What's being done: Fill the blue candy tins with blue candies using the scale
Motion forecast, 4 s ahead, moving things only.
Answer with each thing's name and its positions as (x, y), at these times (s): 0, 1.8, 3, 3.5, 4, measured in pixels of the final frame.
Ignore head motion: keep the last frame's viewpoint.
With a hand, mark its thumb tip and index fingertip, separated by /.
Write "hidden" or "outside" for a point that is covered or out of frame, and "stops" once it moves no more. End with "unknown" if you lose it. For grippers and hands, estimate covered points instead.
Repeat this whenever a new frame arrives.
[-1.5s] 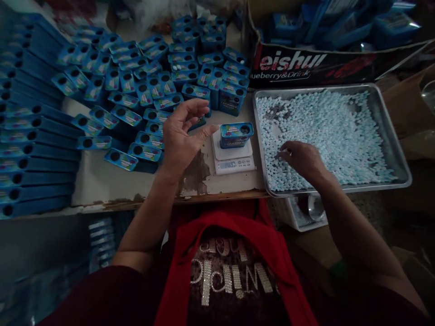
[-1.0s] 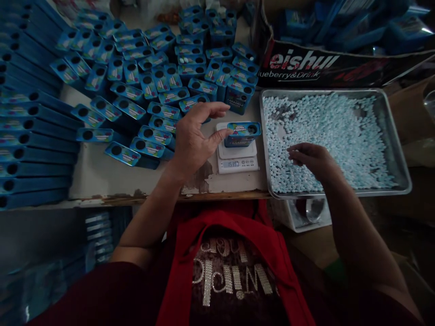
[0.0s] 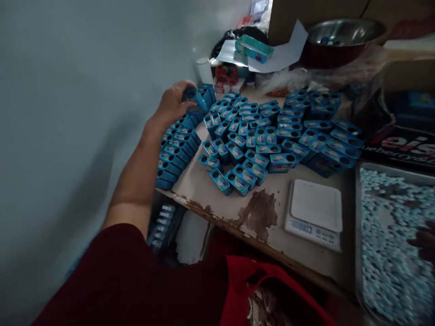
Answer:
blue candy tin: (210, 164) (317, 186) (323, 201) (322, 202) (351, 203)
left hand: (201, 110)/(196, 91) (317, 191)/(297, 174) (317, 181)/(355, 188) (316, 195)/(337, 202) (346, 213)/(355, 199)

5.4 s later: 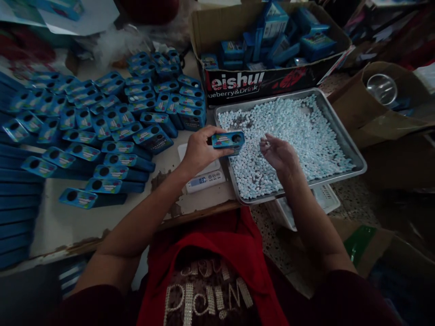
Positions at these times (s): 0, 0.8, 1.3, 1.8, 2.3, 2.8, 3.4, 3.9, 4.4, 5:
blue candy tin: (228, 142) (191, 151) (191, 151) (191, 151) (191, 151) (193, 150) (191, 150) (195, 147) (237, 138) (200, 148)
left hand: (230, 151)/(225, 136) (164, 159)/(154, 144) (139, 160)/(136, 150) (178, 165)/(158, 144) (192, 159)/(175, 142) (193, 161)/(180, 144) (198, 160)/(182, 146) (199, 152)/(190, 142) (222, 135)/(234, 131) (201, 156)/(188, 141)
right hand: (264, 137)/(268, 137) (240, 160)/(245, 155) (205, 147)/(214, 139) (211, 141)/(214, 136) (247, 156)/(246, 150) (240, 160)/(239, 153) (240, 160)/(237, 156) (239, 153)/(241, 149) (245, 131)/(238, 140) (236, 139)/(237, 140)

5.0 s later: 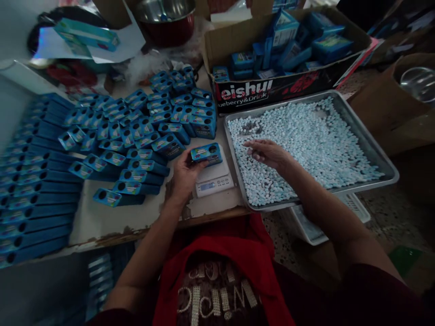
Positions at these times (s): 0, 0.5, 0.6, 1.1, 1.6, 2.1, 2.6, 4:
blue candy tin: (206, 155) (206, 156) (206, 156) (206, 156) (206, 156) (206, 156) (206, 155) (216, 153)
left hand: (207, 163)/(195, 149) (176, 171)/(166, 156) (171, 174)/(160, 158) (162, 182)/(152, 165) (177, 182)/(168, 161) (181, 180)/(171, 160) (201, 161)/(197, 140) (213, 156)/(214, 148)
right hand: (242, 145)/(242, 147) (236, 157)/(248, 155) (226, 159)/(236, 152) (208, 148)/(215, 140) (206, 150)/(211, 144) (233, 143)/(239, 139) (243, 156)/(254, 158) (226, 155)/(222, 153)

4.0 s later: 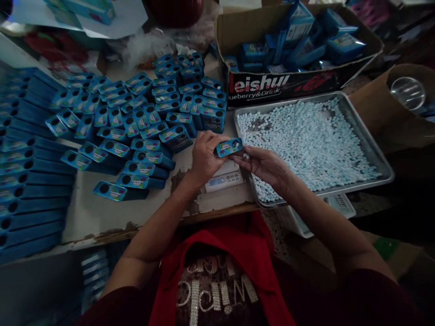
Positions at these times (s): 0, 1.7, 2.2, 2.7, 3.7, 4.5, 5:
blue candy tin: (228, 148) (28, 125) hidden hidden hidden hidden hidden
blue candy tin: (57, 127) (57, 127) (61, 125) (102, 132) (215, 152) (220, 145) (254, 142)
handful of blue candies: hidden hidden hidden hidden (294, 151) (285, 146) (291, 123)
left hand: (225, 150)/(228, 141) (48, 126)/(35, 118) (91, 134)/(63, 111) unknown

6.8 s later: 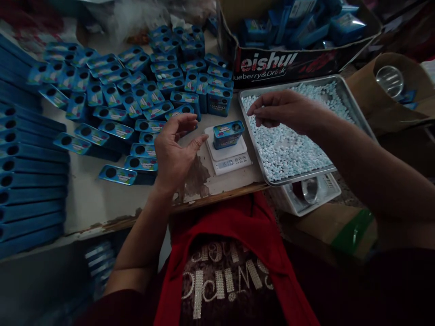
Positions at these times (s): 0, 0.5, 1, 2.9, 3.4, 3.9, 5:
blue candy tin: (228, 134) (228, 134) (228, 134) (0, 92) hidden hidden hidden
blue candy tin: (55, 97) (55, 97) (55, 97) (55, 97) (62, 99) (153, 81) (227, 135)
left hand: (208, 134)/(196, 118) (210, 136)/(199, 119) (216, 138)/(205, 121) (27, 85)/(8, 86) (70, 95)/(47, 86) (131, 49)/(139, 47) (200, 146)/(210, 134)
right hand: (248, 112)/(255, 99) (239, 125)/(240, 122) (233, 124)/(235, 122) unknown

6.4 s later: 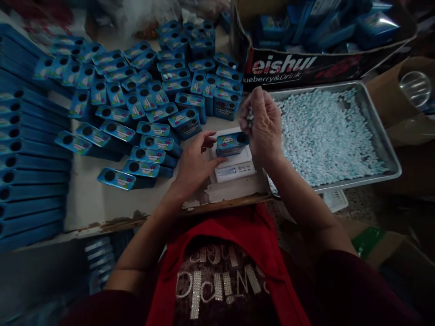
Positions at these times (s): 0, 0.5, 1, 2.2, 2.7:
handful of blue candies: (250, 117) (244, 124) (300, 119) (258, 126) (252, 131)
left hand: (228, 155)/(217, 134) (221, 160)/(211, 136) (234, 137)/(224, 135) (194, 146)/(191, 141) (194, 151)/(190, 136)
right hand: (234, 86)/(242, 110) (246, 87)/(241, 115) (306, 92)/(302, 112) (236, 141)/(248, 136) (240, 143)/(242, 135)

